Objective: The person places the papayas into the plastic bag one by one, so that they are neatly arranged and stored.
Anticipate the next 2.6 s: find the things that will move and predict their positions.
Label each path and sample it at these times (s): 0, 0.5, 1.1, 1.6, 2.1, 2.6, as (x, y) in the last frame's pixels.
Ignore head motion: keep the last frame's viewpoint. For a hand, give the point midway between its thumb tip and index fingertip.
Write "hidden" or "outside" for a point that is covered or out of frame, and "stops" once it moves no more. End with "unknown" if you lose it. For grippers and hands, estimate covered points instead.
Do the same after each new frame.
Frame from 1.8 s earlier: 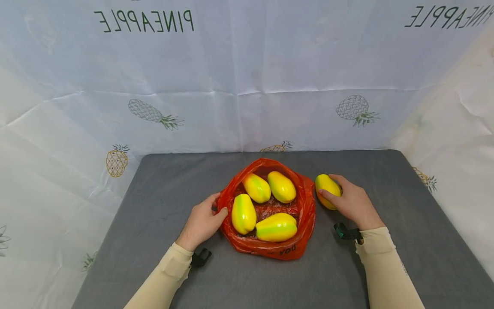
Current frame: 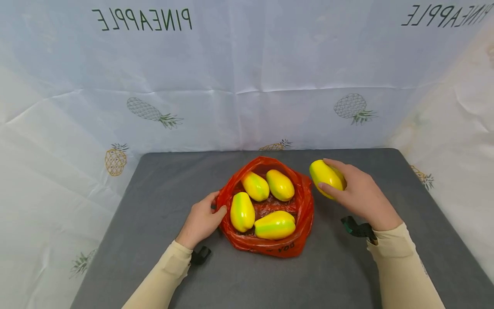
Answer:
yellow papaya: (327, 178) (296, 186) (276, 200) stops
right hand: (324, 174) (290, 186) (271, 202) (272, 201) (273, 203) (274, 205)

